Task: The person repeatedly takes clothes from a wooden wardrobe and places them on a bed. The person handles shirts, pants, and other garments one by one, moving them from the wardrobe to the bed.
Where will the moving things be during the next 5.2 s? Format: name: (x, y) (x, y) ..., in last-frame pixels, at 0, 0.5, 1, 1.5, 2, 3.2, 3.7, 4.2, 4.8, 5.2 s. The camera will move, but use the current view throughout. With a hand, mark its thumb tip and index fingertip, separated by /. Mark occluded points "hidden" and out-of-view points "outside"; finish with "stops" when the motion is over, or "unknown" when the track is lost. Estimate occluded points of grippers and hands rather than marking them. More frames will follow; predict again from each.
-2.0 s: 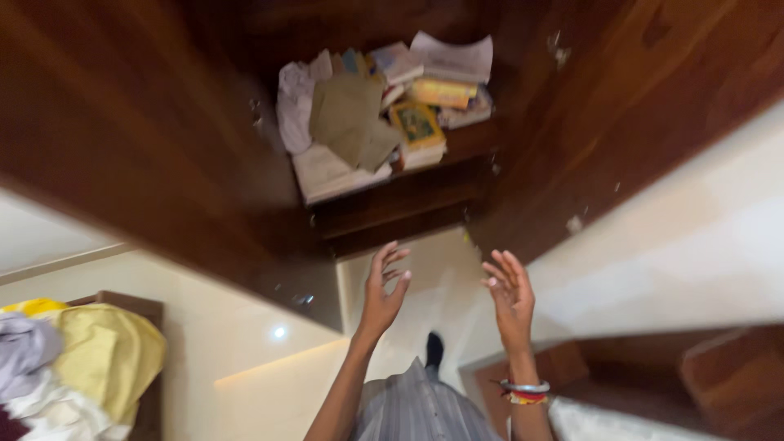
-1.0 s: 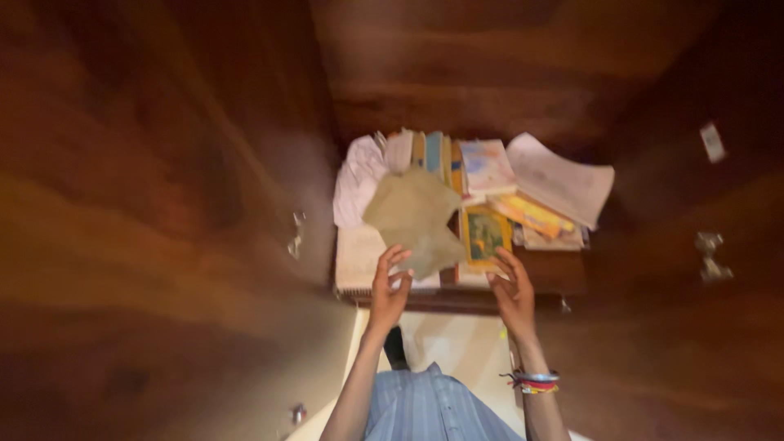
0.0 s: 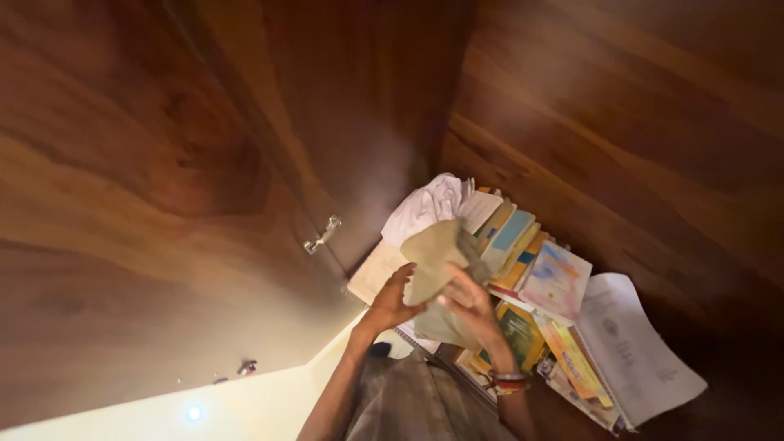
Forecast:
khaki trousers: (439, 267) (428, 282) (387, 321) outside outside outside outside outside outside outside
left hand: (425, 305)/(412, 265) (386, 291)/(385, 296) (369, 340)/(362, 326) outside/(250, 434) outside outside outside outside outside outside
right hand: (440, 302)/(447, 267) (459, 290)/(479, 266) (389, 331)/(386, 321) outside outside outside outside outside outside outside

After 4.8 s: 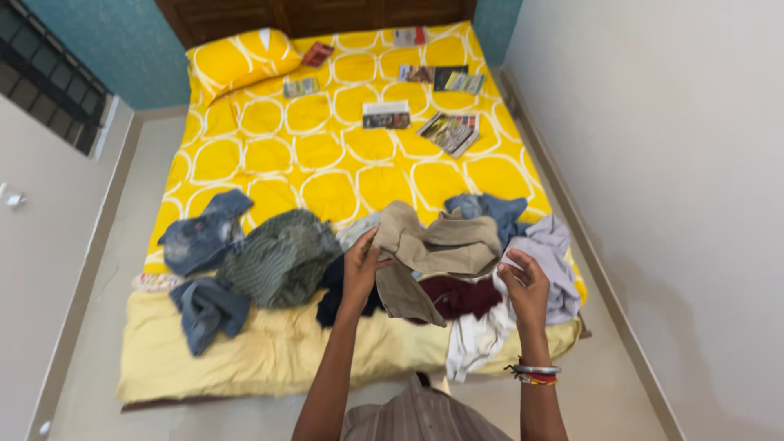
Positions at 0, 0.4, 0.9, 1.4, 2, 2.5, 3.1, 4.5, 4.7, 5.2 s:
khaki trousers: (432, 249) (483, 223) stops
left hand: (376, 243)/(378, 226) (393, 239)/(391, 222) (422, 290)/(426, 247) (433, 374)/(453, 340) outside outside outside outside outside outside
right hand: (501, 267)/(510, 251) (504, 265)/(505, 257) (489, 311)/(514, 289) (480, 425)/(519, 412) outside outside unknown

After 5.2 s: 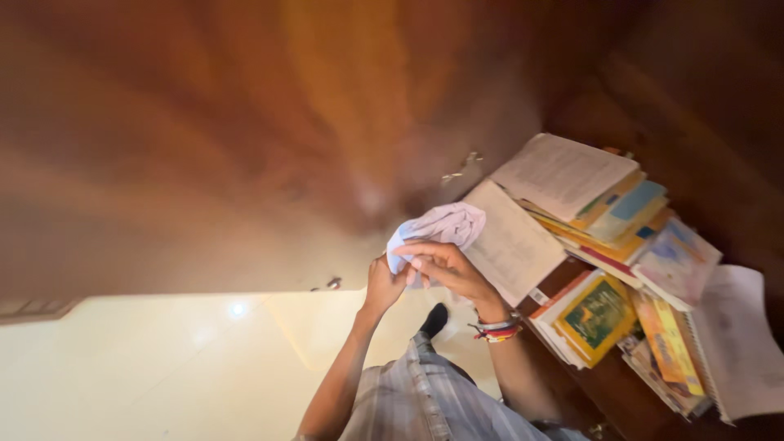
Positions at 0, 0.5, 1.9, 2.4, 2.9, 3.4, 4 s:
pale lavender shirt: (434, 233) (317, 321) (102, 220) (51, 157) outside outside outside
left hand: (413, 264)/(407, 254) (228, 370)/(240, 371) outside outside outside outside outside
right hand: (415, 264)/(396, 254) (237, 346)/(228, 331) (30, 155)/(16, 149) outside outside outside outside

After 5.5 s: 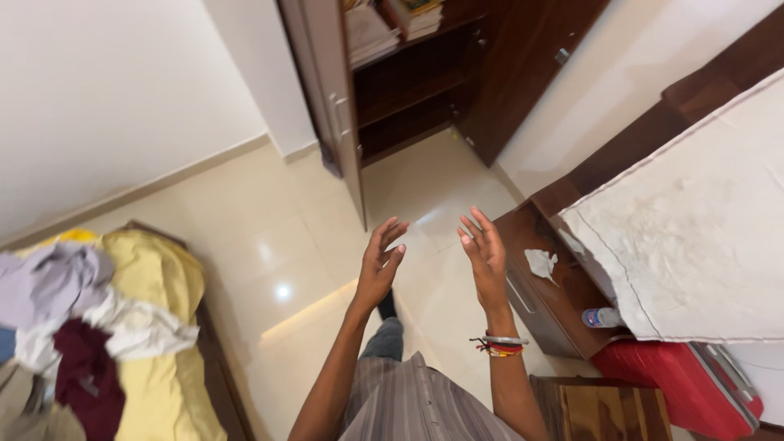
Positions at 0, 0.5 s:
left hand: (403, 248)/(396, 219) (439, 132)/(436, 107)
right hand: (466, 238)/(473, 211) (498, 130)/(503, 115)

